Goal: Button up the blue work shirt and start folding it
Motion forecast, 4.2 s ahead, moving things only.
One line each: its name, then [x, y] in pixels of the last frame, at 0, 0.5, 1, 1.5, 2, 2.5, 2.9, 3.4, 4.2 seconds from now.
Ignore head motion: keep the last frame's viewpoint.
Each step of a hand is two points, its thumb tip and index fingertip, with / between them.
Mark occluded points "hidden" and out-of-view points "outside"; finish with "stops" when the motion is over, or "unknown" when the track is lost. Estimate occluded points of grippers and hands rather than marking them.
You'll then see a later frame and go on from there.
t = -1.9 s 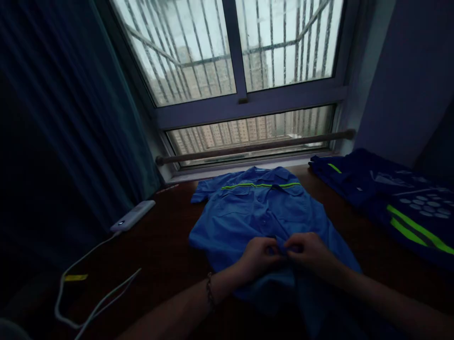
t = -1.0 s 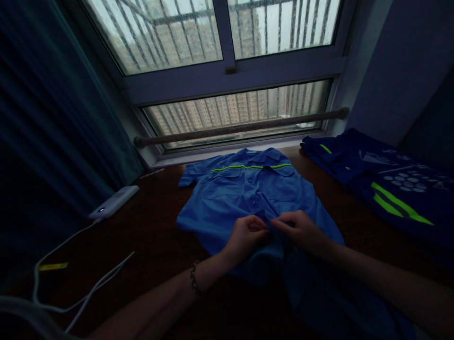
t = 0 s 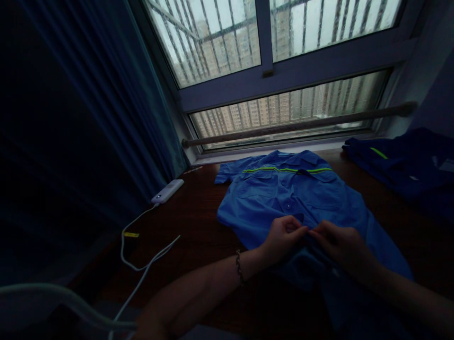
left hand: [312, 229]/[303, 233] [307, 233]/[302, 234] [305, 238]/[303, 241] [305, 239]/[303, 237] [301, 233]/[297, 232] [286, 280]/[296, 256] [248, 266]/[261, 249] [304, 330]/[305, 318] [306, 323]/[309, 323]
right hand: [312, 234]/[316, 240] [311, 235]/[315, 240] [321, 245]/[305, 240] [313, 239]/[311, 248] [324, 251]/[318, 242] [391, 261]/[367, 239] [375, 215]/[356, 217] [376, 239]/[368, 232] [325, 292]/[318, 285]

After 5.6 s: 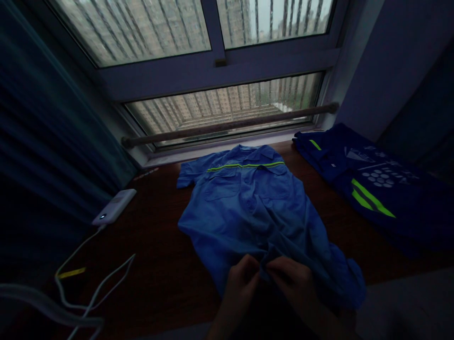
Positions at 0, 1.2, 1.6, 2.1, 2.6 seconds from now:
left hand: [262, 270]/[260, 275] [261, 268]/[259, 273] [258, 267]/[256, 264] [258, 272]/[259, 271] [242, 271]/[242, 253]
right hand: [271, 271]/[266, 271] [269, 272]/[266, 274] [267, 273]/[265, 274] [267, 267]/[268, 277] [286, 243]/[281, 240]

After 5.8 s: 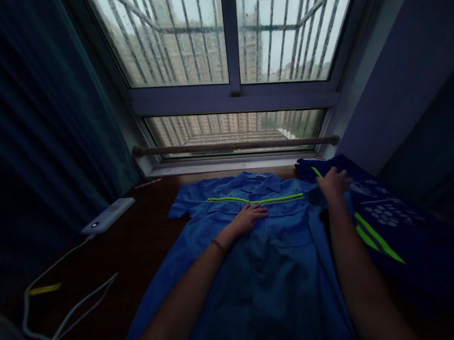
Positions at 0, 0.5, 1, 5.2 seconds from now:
blue work shirt with neon stripe: [252, 253] [252, 252] [251, 253] [252, 197]
left hand: [256, 218]/[270, 216] [264, 219]/[268, 211] [265, 220]/[267, 211] [196, 165]/[194, 163]
right hand: [318, 177]/[332, 169] [333, 182]/[335, 173] [304, 181]/[300, 172] [301, 158]/[299, 155]

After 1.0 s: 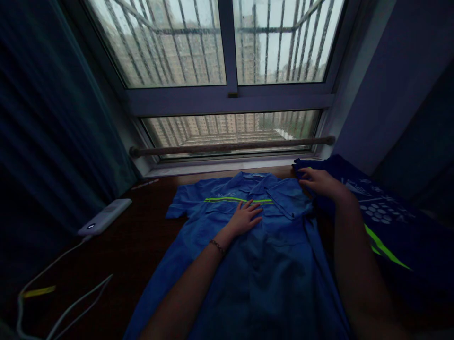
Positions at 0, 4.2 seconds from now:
blue work shirt with neon stripe: [248, 251] [249, 196]
left hand: [262, 219]/[264, 210] [193, 165]/[191, 163]
right hand: [299, 180]/[296, 172] [297, 158]/[295, 155]

